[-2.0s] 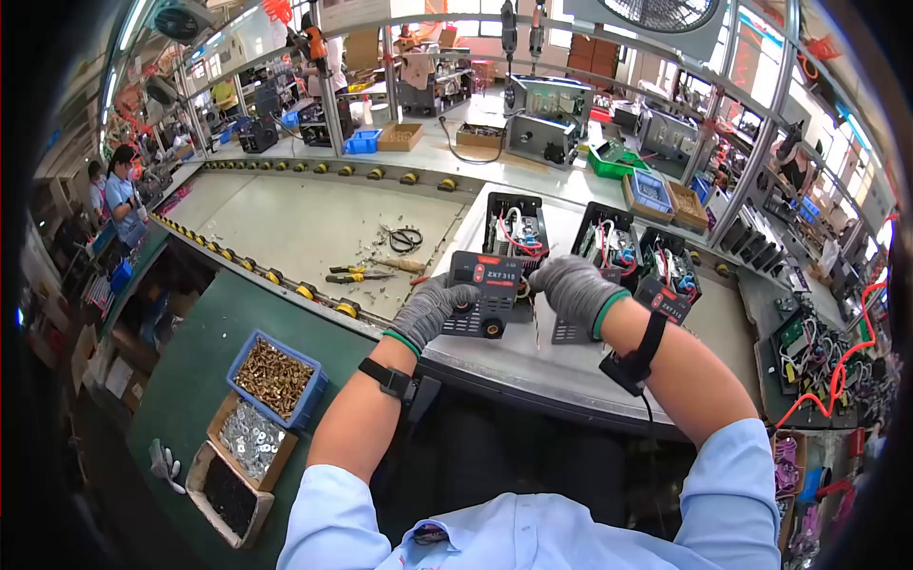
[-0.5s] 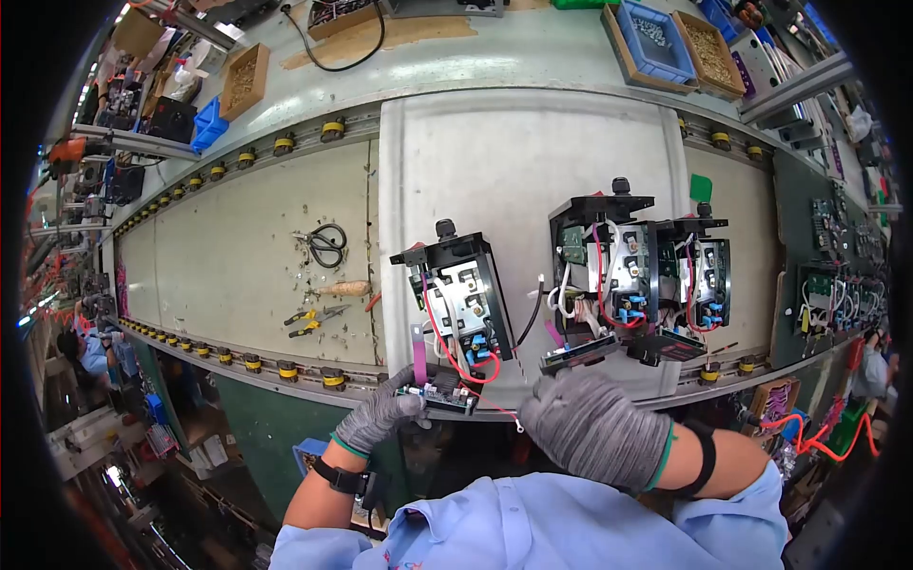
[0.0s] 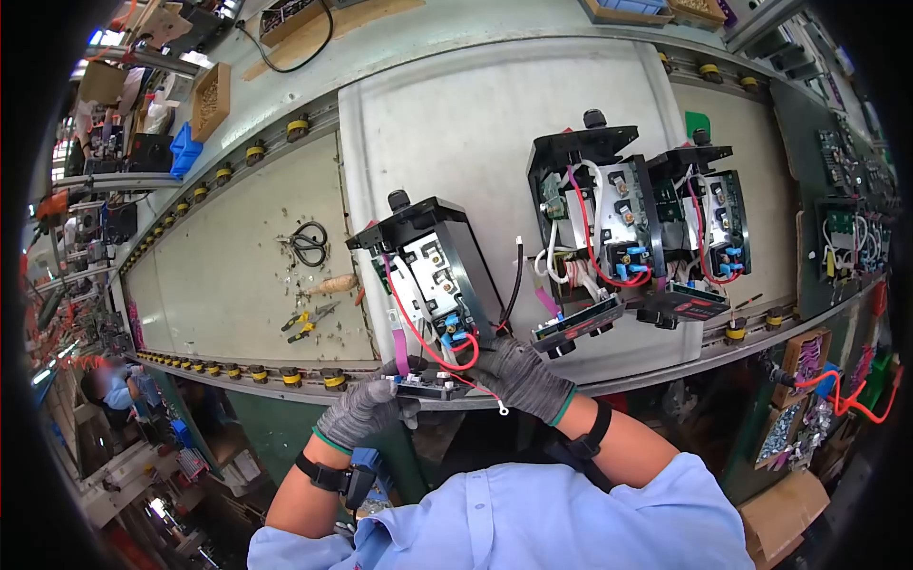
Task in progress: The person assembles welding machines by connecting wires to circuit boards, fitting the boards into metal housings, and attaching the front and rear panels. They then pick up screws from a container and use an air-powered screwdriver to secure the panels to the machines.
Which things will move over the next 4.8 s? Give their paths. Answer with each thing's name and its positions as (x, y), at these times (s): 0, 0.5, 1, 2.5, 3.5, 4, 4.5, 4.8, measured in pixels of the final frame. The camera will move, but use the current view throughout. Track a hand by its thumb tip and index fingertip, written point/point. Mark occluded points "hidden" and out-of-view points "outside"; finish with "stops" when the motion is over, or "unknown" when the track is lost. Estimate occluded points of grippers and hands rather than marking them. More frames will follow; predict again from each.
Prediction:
black open welding machine with control panel: (432, 296) (434, 298) (436, 293) (433, 296) (382, 279) (374, 282) (384, 282) (371, 291)
left hand: (387, 384)/(424, 367) (396, 376)/(432, 365) (410, 356)/(437, 352) (388, 365)/(432, 369) (365, 372)/(385, 360) (379, 364)/(400, 356) (376, 361)/(392, 349) (348, 367)/(395, 360)
right hand: (469, 375)/(453, 356) (473, 371)/(459, 351) (461, 367)/(449, 353) (480, 376)/(470, 367) (382, 239)/(405, 234) unknown

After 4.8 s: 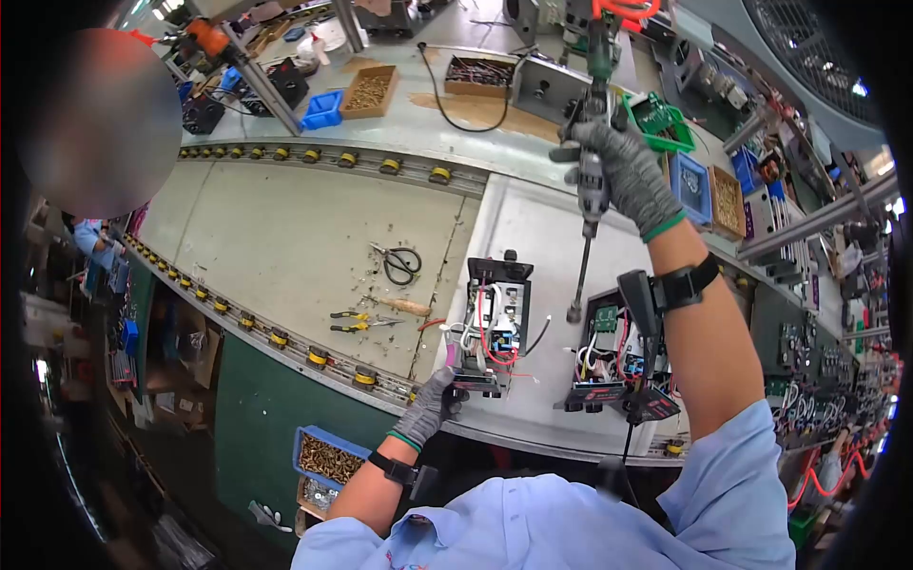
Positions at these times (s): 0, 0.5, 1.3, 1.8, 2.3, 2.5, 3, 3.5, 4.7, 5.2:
black open welding machine with control panel: (605, 349) (605, 349) (605, 349) (605, 349) (605, 349) (605, 349) (621, 346) (605, 342) (588, 335) (590, 333)
air screwdriver with orange coiled hose: (593, 171) (562, 266) (551, 285) (549, 292) (562, 272) (625, 247) (678, 320) (654, 306) (658, 283) (663, 278)
left hand: (448, 367)/(468, 378) (436, 364)/(477, 382) (432, 364)/(473, 379) (438, 365)/(469, 375) (437, 365)/(479, 383) (450, 400)/(457, 409) (642, 340)/(626, 329) (632, 340)/(611, 327) (556, 362)/(566, 380) (577, 385)/(564, 390)
right hand: (580, 125)/(578, 123) (554, 238)/(562, 242) (543, 264)/(547, 269) (539, 274)/(543, 278) (553, 254)/(565, 249) (613, 212)/(620, 215) (669, 301)/(670, 300) (645, 297)/(649, 290) (647, 265)/(649, 263) (655, 254)/(655, 256)

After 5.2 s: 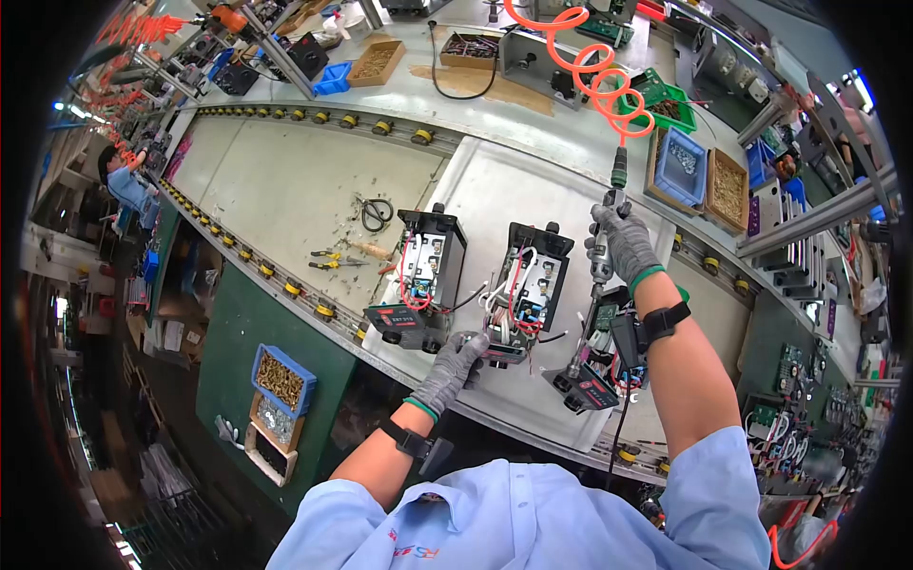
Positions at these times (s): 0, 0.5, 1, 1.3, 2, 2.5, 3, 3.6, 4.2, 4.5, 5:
air screwdriver with orange coiled hose: (606, 239) (596, 245) (590, 263) (592, 271) (589, 278) (600, 238) (728, 309) (682, 359) (676, 351) (671, 344) (666, 340)
left hand: (485, 336)/(481, 344) (451, 332)/(491, 354) (443, 324)/(490, 356) (447, 321)/(491, 351) (449, 318)/(489, 349) (450, 320)/(491, 352) (588, 370)/(562, 376) (586, 364)/(581, 385) (581, 369)/(587, 392) (572, 369)/(585, 390) (569, 364)/(583, 387)
right hand: (595, 210)/(601, 215) (591, 214)/(599, 221) (580, 241)/(586, 246) (581, 248)/(588, 254) (578, 259)/(589, 264) (591, 219)/(601, 221) (727, 287)/(726, 288) (687, 343)/(688, 348) (681, 332)/(682, 336) (676, 324)/(674, 329) (667, 321)/(665, 326)

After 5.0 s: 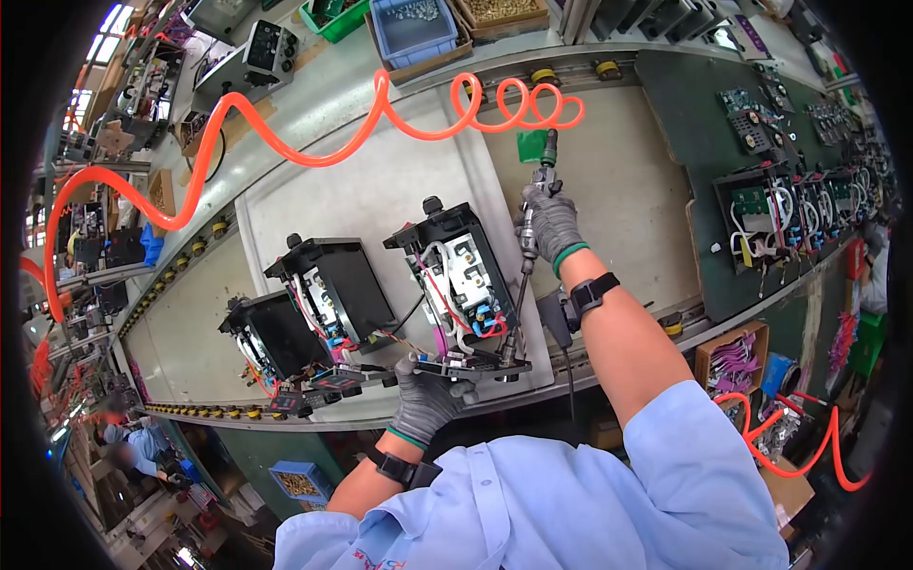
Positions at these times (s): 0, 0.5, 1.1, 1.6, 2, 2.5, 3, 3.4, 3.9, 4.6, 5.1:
black open welding machine with control panel: (458, 289) (457, 290) (465, 278) (443, 304) (433, 314) (433, 314) (433, 314) (433, 314) (456, 293) stops
air screwdriver with orange coiled hose: (536, 214) (525, 216) (556, 184) (346, 285) (105, 386) (47, 234) (67, 178) (53, 222) stops
left hand: (407, 352)/(461, 350) (410, 343)/(464, 349) (422, 341)/(459, 352) (389, 452)/(387, 400) (148, 452)/(155, 414) (158, 454)/(154, 436) (232, 467)/(234, 458) (242, 448)/(247, 435) (434, 364)/(450, 366) (430, 355)/(452, 360) (444, 366)/(449, 348)
right hand: (523, 189)/(529, 194) (511, 190)/(517, 197) (536, 165)/(549, 159) (225, 365)/(239, 302) (80, 444)/(84, 416) unknown

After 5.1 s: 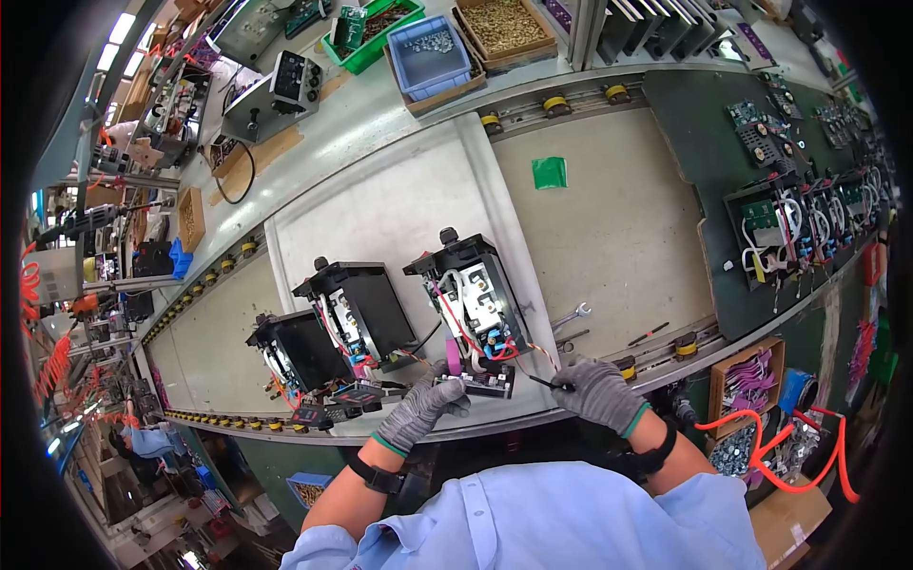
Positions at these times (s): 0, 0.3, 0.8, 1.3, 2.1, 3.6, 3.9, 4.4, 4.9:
black open welding machine with control panel: (472, 309) (469, 308) (472, 308) (469, 311) (465, 314) (458, 322) (458, 323) (462, 312) (469, 309)
left hand: (459, 383)/(466, 367) (439, 387)/(423, 370) (460, 389)/(455, 372) (464, 394)/(451, 370) (477, 386)/(460, 363) (490, 410)/(482, 400) (472, 400)/(466, 387) (456, 391)/(450, 389) (461, 403)/(457, 383)
right hand: (557, 393)/(557, 380) (557, 400)/(547, 383) (522, 382)/(510, 368) (479, 426)/(470, 387) (487, 429)/(481, 392) (500, 407)/(485, 390) (486, 404)/(483, 388) (476, 381)/(474, 379) (458, 384)/(434, 359)

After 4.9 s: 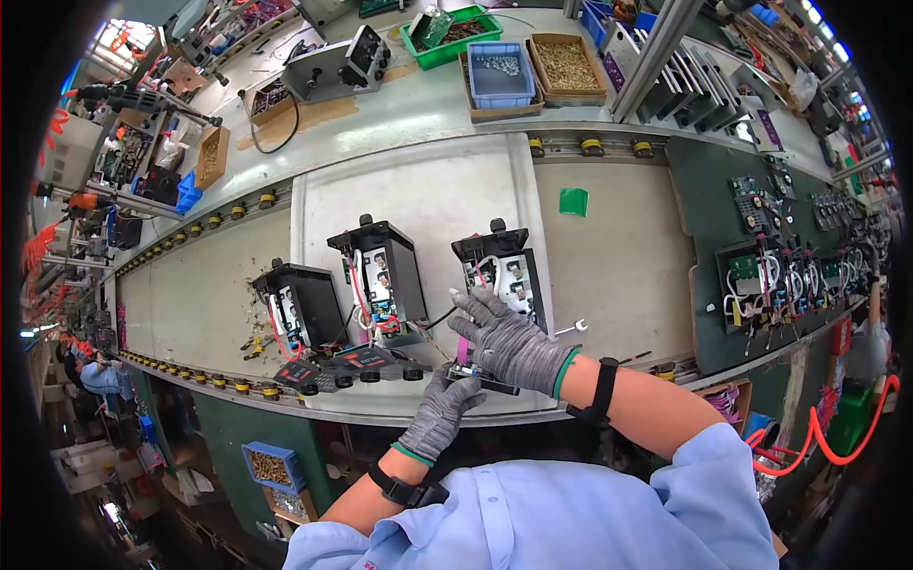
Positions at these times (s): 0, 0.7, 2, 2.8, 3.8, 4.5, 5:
right hand: (478, 357)/(459, 331) (468, 361)/(455, 337) (479, 362)/(463, 350) (473, 364)/(462, 356) (553, 364)/(559, 361) (533, 380)/(534, 386) (532, 366)/(528, 374)

